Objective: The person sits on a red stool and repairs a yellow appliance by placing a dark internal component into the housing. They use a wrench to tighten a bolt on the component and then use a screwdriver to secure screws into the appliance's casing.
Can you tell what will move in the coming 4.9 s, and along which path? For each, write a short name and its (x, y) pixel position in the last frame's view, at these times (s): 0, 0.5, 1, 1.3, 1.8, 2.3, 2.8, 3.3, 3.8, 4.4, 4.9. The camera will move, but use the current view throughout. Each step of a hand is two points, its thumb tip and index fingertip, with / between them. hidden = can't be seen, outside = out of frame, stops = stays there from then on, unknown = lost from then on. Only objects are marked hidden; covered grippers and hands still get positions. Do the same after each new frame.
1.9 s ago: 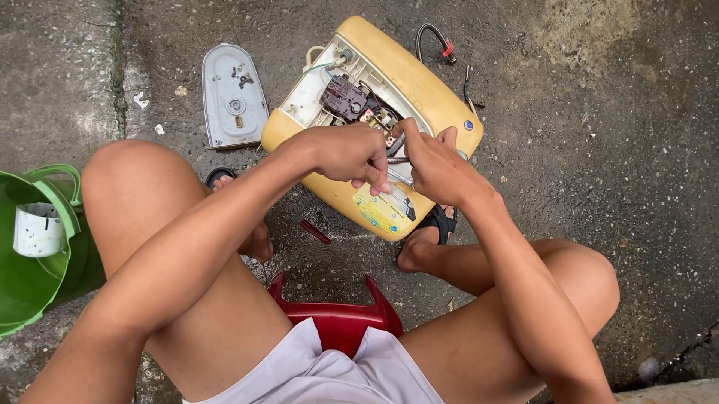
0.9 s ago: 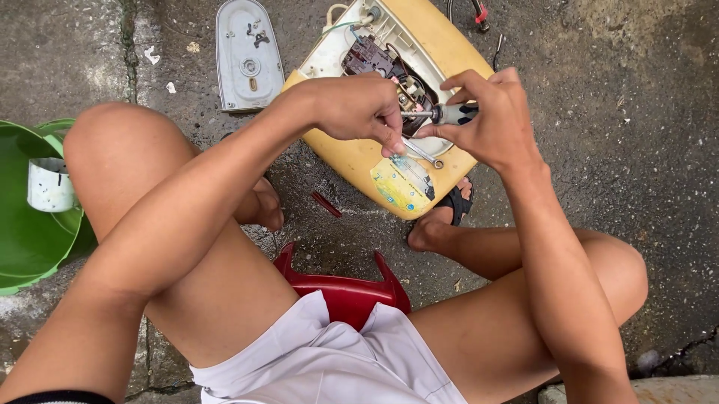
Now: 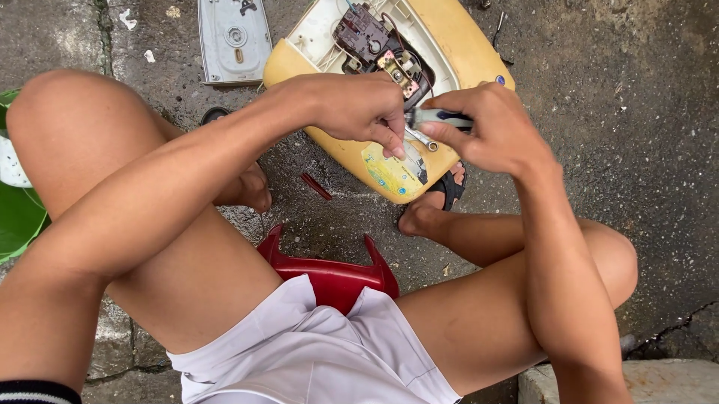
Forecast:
screwdriver with gray and black handle: (429, 118) (437, 94) (433, 91) (452, 88) (440, 94) (431, 89) (407, 33) (382, 27) (391, 35) (410, 66) (392, 98)
left hand: (402, 161)/(386, 158) (375, 120)/(354, 118) (398, 61)/(399, 65) (374, 45)/(374, 30) (374, 70)/(379, 54) (361, 66)/(363, 56) (368, 54)/(362, 34) (354, 50)/(351, 44) (345, 52)/(345, 37) stops
right hand: (420, 128)/(425, 117) (435, 104)/(439, 103) (432, 98)/(426, 103) (452, 94)/(443, 102) (441, 99)/(435, 101) (434, 94)/(429, 100) (407, 38)/(442, 19) (386, 29)/(405, 3) (395, 41)/(418, 7) (414, 65)/(440, 54) (395, 96)/(373, 84)

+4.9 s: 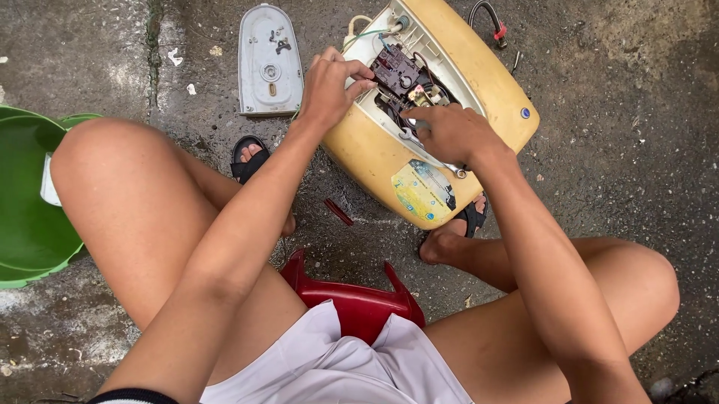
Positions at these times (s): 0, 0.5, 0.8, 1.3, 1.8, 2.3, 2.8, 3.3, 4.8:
screwdriver with gray and black handle: (420, 126) (413, 114) (415, 114) (405, 117) (405, 116) (406, 119) (405, 119) (406, 120) (397, 67)
right hand: (424, 124)/(402, 113) (403, 121)/(410, 104) (407, 122)/(415, 108) (401, 122)/(410, 114) (402, 125)/(404, 105) (404, 126)/(405, 111) (403, 127)/(404, 117) (405, 125)/(405, 112) (416, 57)/(421, 66)

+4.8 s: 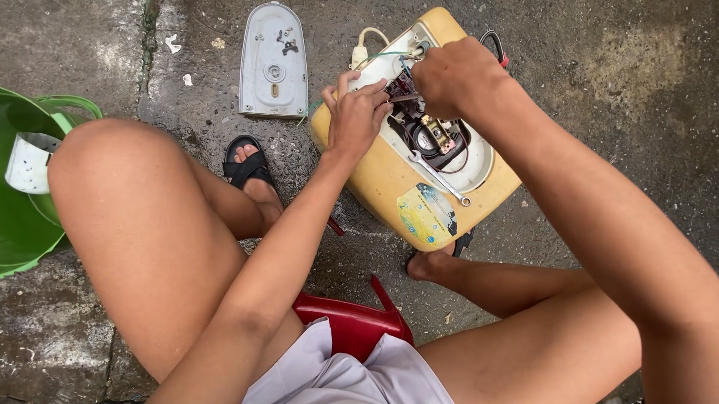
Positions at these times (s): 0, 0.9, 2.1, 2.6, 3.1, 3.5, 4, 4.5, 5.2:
screwdriver with gray and black handle: (417, 95) (404, 68) (412, 58) (413, 60) (416, 72) (431, 88) (419, 73) (427, 70) (435, 61)
right hand: (439, 89)/(440, 97) (432, 81)/(420, 45) (425, 54)/(449, 36) (430, 74)/(445, 42) (423, 86)/(431, 24) (419, 100)/(440, 41) (420, 65)/(449, 45) (412, 54)/(475, 43) (402, 76)/(463, 26)

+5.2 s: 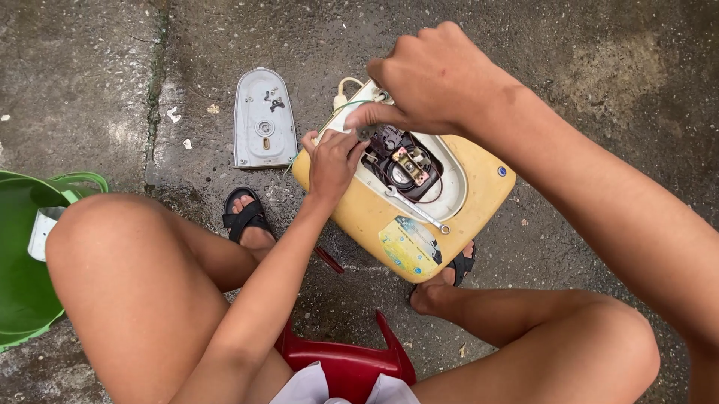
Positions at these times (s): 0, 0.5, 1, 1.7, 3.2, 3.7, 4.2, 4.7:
screwdriver with gray and black handle: (376, 112) (365, 117) (358, 112) (344, 146) (372, 152) (368, 117) (372, 125) (377, 137)
right hand: (347, 129)/(398, 79) (389, 105)/(379, 115) (372, 124)/(360, 105) (376, 146)/(396, 124) (390, 147)/(393, 142) (381, 129)/(357, 89) (351, 112)/(410, 90) (363, 121)/(419, 96)

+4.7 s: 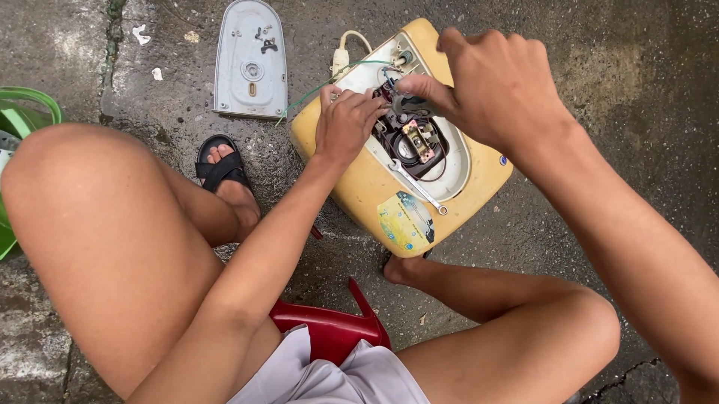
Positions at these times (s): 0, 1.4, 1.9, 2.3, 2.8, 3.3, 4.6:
screwdriver with gray and black handle: (410, 103) (403, 80) (405, 85) (403, 81) (406, 96) (407, 90) (410, 76)
right hand: (402, 82)/(463, 66) (390, 48)/(461, 60) (398, 58)/(463, 67) (405, 89)/(444, 68) (414, 112)/(429, 62) (401, 51)/(461, 56) (406, 52)/(461, 58)

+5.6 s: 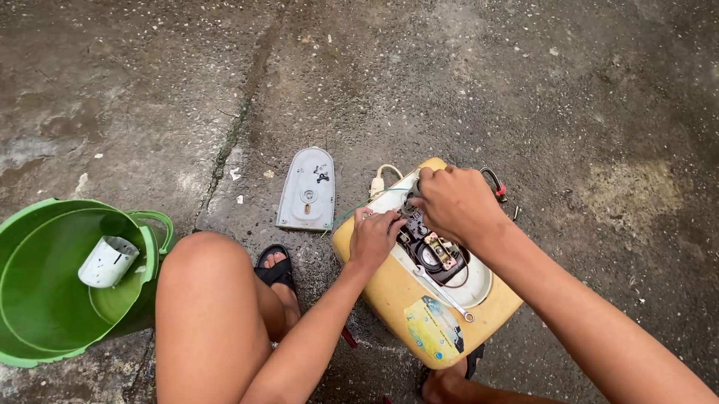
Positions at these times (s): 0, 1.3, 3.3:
screwdriver with gray and black handle: (413, 202) (446, 181) hidden
left hand: (404, 222)/(399, 219) (367, 191)/(360, 181) (320, 181)/(322, 182)
right hand: (420, 207)/(435, 191) (485, 151)/(479, 166) (571, 222)/(550, 221)

